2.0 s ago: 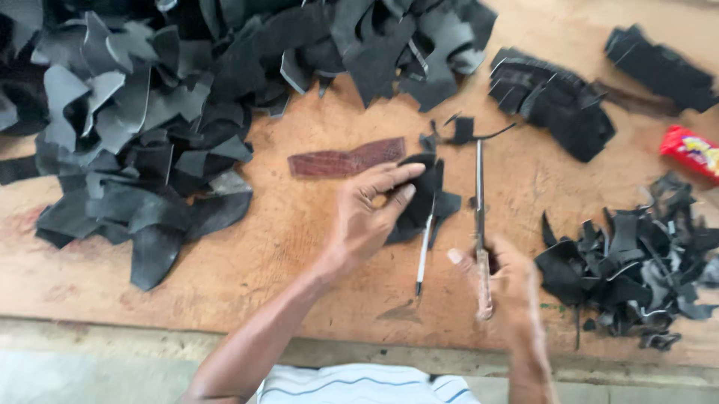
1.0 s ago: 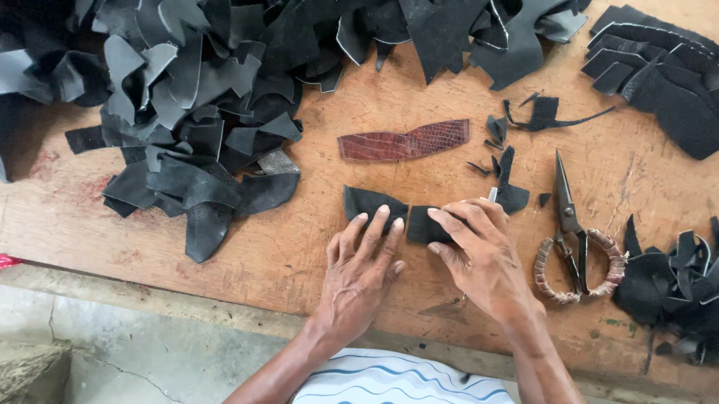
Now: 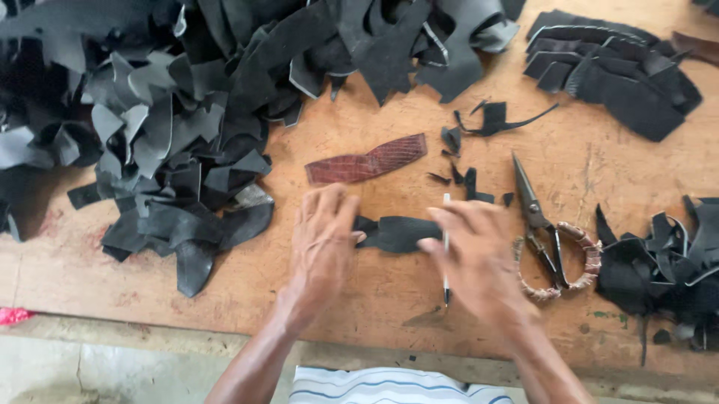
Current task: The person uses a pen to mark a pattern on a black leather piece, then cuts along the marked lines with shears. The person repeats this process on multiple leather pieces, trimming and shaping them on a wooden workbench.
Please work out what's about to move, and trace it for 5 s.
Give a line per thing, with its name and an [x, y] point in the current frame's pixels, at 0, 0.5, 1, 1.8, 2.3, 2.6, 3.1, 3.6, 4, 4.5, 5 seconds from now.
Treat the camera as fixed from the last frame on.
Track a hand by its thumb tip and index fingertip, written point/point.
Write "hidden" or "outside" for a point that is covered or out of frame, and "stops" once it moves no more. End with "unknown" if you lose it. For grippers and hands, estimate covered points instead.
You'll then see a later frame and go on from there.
shears with wrapped handles: [540, 230] [540, 230] [540, 230] [540, 230] [540, 230] [540, 230] [540, 230] [540, 230] [540, 235] [495, 264] [390, 236]
white ballpoint pen: [446, 249] [461, 213] [473, 183] [444, 210] [444, 210] [444, 210] [444, 210] [444, 210] [444, 210] [403, 214] [356, 208]
tapered black leather piece: [362, 230] [357, 225] [358, 188] [428, 205] [623, 82] [571, 95] [578, 88] [563, 81] stops
rounded black leather piece: [404, 235] [384, 231] [389, 224] [476, 188] [665, 102] [611, 114] [618, 110] [629, 111] stops
black leather offcut with thin tail: [494, 118] [494, 118] [494, 118] [494, 118] [494, 118] [494, 118] [494, 118] [470, 139] [476, 134] stops
left hand: [363, 235]/[358, 208] [352, 237]/[367, 207] [344, 193]/[322, 168] [442, 203]/[445, 192] [630, 81]/[643, 69] [580, 91]/[585, 80] [579, 82]/[584, 64] [475, 132]/[481, 123] [463, 139]/[463, 129] [403, 231]/[392, 232] [359, 232]/[350, 215]
right hand: [429, 247]/[437, 214] [389, 236]/[388, 210] [378, 208]/[383, 199] [490, 223]/[515, 181] [674, 119]/[687, 102] [628, 136]/[636, 130] [637, 134]/[656, 124] [621, 173]/[665, 145] [516, 248]/[547, 233] [475, 272]/[504, 269] [410, 204]/[416, 185]

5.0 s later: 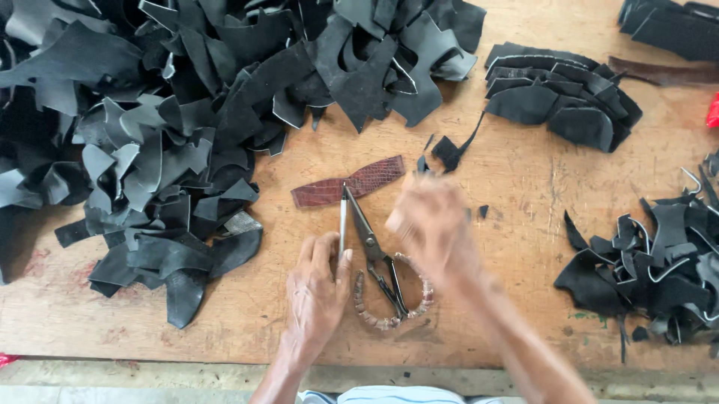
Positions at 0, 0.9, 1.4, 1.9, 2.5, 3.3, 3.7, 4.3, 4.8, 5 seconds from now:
shears with wrapped handles: [376, 258] [376, 258] [376, 258] [387, 249] [483, 230] [458, 234] stops
white ballpoint pen: [343, 230] [344, 228] [356, 232] [377, 232] [385, 229] [386, 226] [384, 214] [391, 218] [319, 125] [319, 125]
reddish-brown leather template: [348, 185] [348, 185] [348, 185] [348, 185] [348, 185] [344, 164] [376, 151] [399, 125] [420, 182] [434, 197]
forked black leather piece: [355, 84] [355, 84] [355, 84] [355, 84] [341, 22] [310, 211] [310, 211] [310, 211] [327, 216] [365, 266]
left hand: [346, 253]/[337, 237] [348, 247]/[343, 230] [365, 258]/[357, 235] [368, 227]/[368, 205] [320, 53]/[320, 29] [382, 285]/[384, 240] [380, 254]/[378, 223] [367, 236]/[365, 225] [337, 242]/[311, 206] [351, 259]/[376, 226]
right hand: [393, 223]/[398, 205] [406, 209]/[409, 190] [548, 211]/[551, 211] [392, 280]/[402, 230] [492, 247]/[501, 215] [394, 173]/[400, 146] [418, 165]/[420, 154] [439, 146]/[440, 138] [471, 191]/[470, 179] [492, 193]/[491, 183]

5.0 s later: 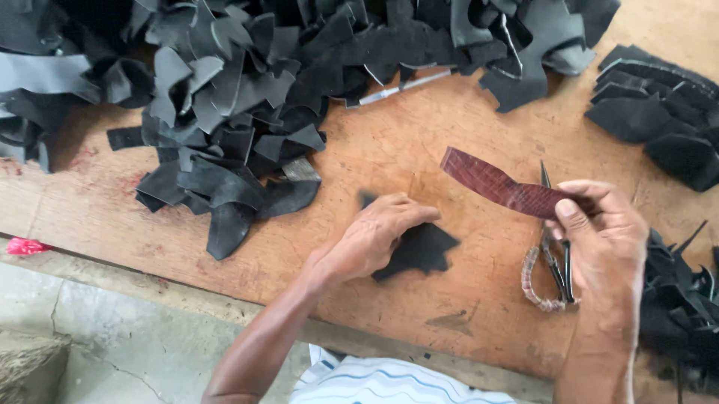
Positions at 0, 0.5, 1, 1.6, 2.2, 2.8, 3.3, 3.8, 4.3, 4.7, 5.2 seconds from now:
white ballpoint pen: [404, 86] [404, 86] [404, 86] [404, 86] [404, 86] [404, 86] [404, 86] [451, 133] [501, 194] stops
reddish-brown leather template: [511, 193] [495, 238] [459, 232] [459, 232] [476, 238] [455, 278] [411, 280] stops
forked black leather piece: [416, 245] [416, 212] [414, 202] [413, 202] [413, 212] [415, 211] [438, 180] [447, 48] [414, 67] stops
bunch of black leather scraps: hidden hidden hidden hidden hidden hidden [231, 83] [231, 83] [231, 83] [268, 85] [290, 119]
left hand: [395, 234]/[433, 207] [398, 182]/[425, 165] [350, 212]/[355, 199] [372, 244]/[372, 219] [413, 276]/[396, 254] [376, 231]/[360, 196] [375, 160]/[377, 144] [404, 157]/[405, 157] [275, 129]/[276, 80] [266, 138]/[265, 102] [319, 164]/[291, 114]
right hand: [565, 203]/[566, 192] [540, 224]/[536, 211] [494, 223]/[493, 210] [494, 223]/[494, 210] [521, 242]/[521, 234] [492, 253]/[488, 246] [445, 195]/[453, 189] [477, 111]/[496, 61] [491, 207]/[492, 189] [424, 177]/[422, 159] [420, 141]/[418, 128]

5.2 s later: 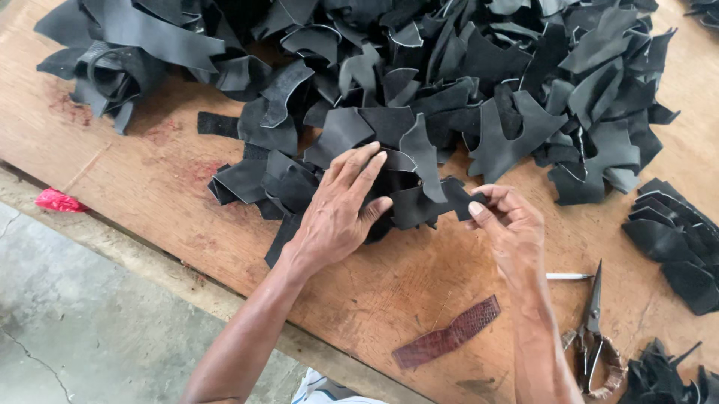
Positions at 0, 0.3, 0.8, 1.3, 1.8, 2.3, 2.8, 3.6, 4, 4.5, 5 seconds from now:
shears with wrapped handles: [591, 331] [591, 331] [591, 331] [591, 331] [591, 331] [591, 331] [591, 331] [591, 331] [591, 331] [591, 331] [575, 325]
reddish-brown leather template: [449, 336] [449, 336] [440, 339] [454, 327] [507, 337] [552, 348] [494, 306] [473, 303] [475, 303] [463, 345] [451, 351]
notched black leather strip: [458, 198] [471, 233] [471, 248] [453, 277] [450, 293] [450, 288] [445, 293] [441, 289] [441, 290] [451, 295] [453, 280]
left hand: [392, 203]/[382, 151] [380, 193]/[373, 158] [461, 245]/[483, 218] [433, 252]/[436, 235] [427, 279]/[420, 269] [474, 347]/[473, 330] [426, 282]/[430, 266] [408, 279]/[415, 262] [407, 276]/[416, 262] [443, 290]/[447, 266] [463, 297]/[468, 289]
right hand: [473, 206]/[474, 194] [504, 208]/[504, 191] [455, 353]/[462, 335] [459, 365]/[466, 349] [473, 361]/[470, 343] [498, 343]/[513, 338] [525, 331]/[528, 315] [497, 323]/[504, 313] [498, 321]/[505, 311] [492, 357]/[500, 335] [558, 368]/[576, 354]

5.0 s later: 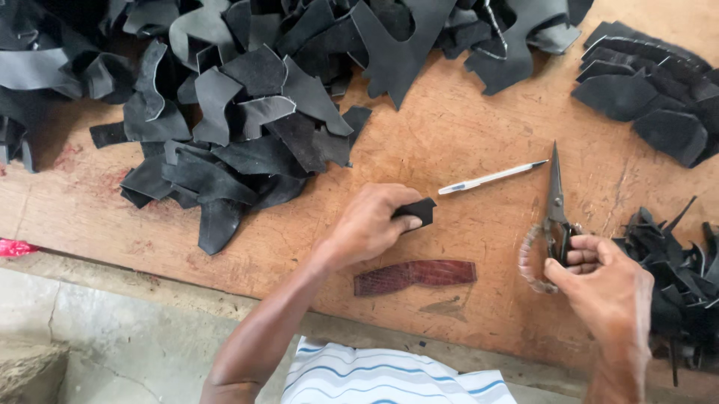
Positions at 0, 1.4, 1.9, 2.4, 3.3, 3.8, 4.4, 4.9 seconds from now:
shears with wrapped handles: [556, 219] [464, 246] [462, 244] [468, 236] [494, 240] [589, 227] stops
white ballpoint pen: [492, 176] [492, 176] [492, 176] [492, 176] [492, 176] [495, 174] [514, 107] [514, 107]
reddish-brown leather template: [415, 275] [415, 275] [415, 275] [415, 275] [415, 275] [415, 275] [442, 266] [436, 223]
notched black leather strip: [410, 212] [414, 184] [414, 183] [421, 197] [420, 204] [390, 206] [392, 213] [399, 221]
left hand: [421, 226]/[426, 216] [444, 182]/[446, 167] [443, 174]/[447, 163] [452, 187]/[448, 184] [445, 198]/[439, 188] [461, 179]/[454, 169] [360, 215]/[353, 190] [358, 242]/[377, 220]
right hand: [555, 268]/[576, 249] [448, 273]/[450, 272] [445, 259]/[445, 267] [447, 247]/[445, 251] [467, 247]/[474, 251] [567, 252]/[608, 236] [474, 280]/[471, 260] [465, 233]/[470, 215]

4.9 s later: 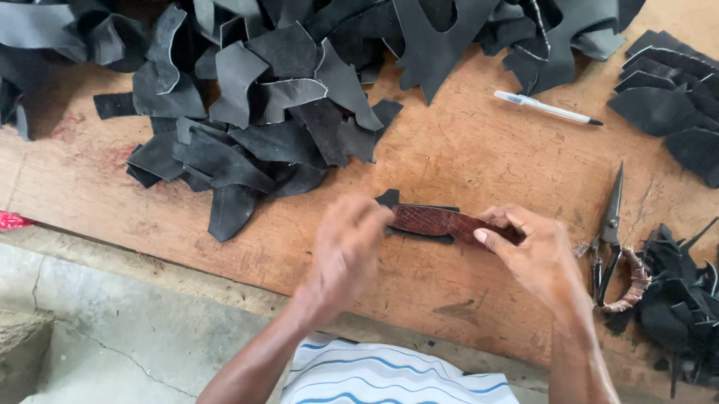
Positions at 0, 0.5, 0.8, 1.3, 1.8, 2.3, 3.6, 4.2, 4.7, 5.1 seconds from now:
forked black leather piece: [436, 45] [436, 45] [436, 45] [436, 45] [436, 45] [436, 45] [436, 45] [436, 45] [438, 32] [530, 160]
left hand: [371, 236]/[393, 215] [448, 305]/[441, 251] [446, 306]/[441, 252] [447, 306]/[441, 253] [443, 303]/[438, 254] [436, 291]/[435, 254] [437, 236]/[432, 209] [446, 228]/[435, 208] stops
right hand: [479, 234]/[485, 216] [482, 237]/[486, 219] [482, 238]/[485, 221] [480, 238]/[484, 221] [478, 238]/[482, 220] [537, 218]/[537, 213] [507, 150]/[520, 105] [478, 65]/outside [489, 24]/[501, 7] [554, 201]/[556, 189]

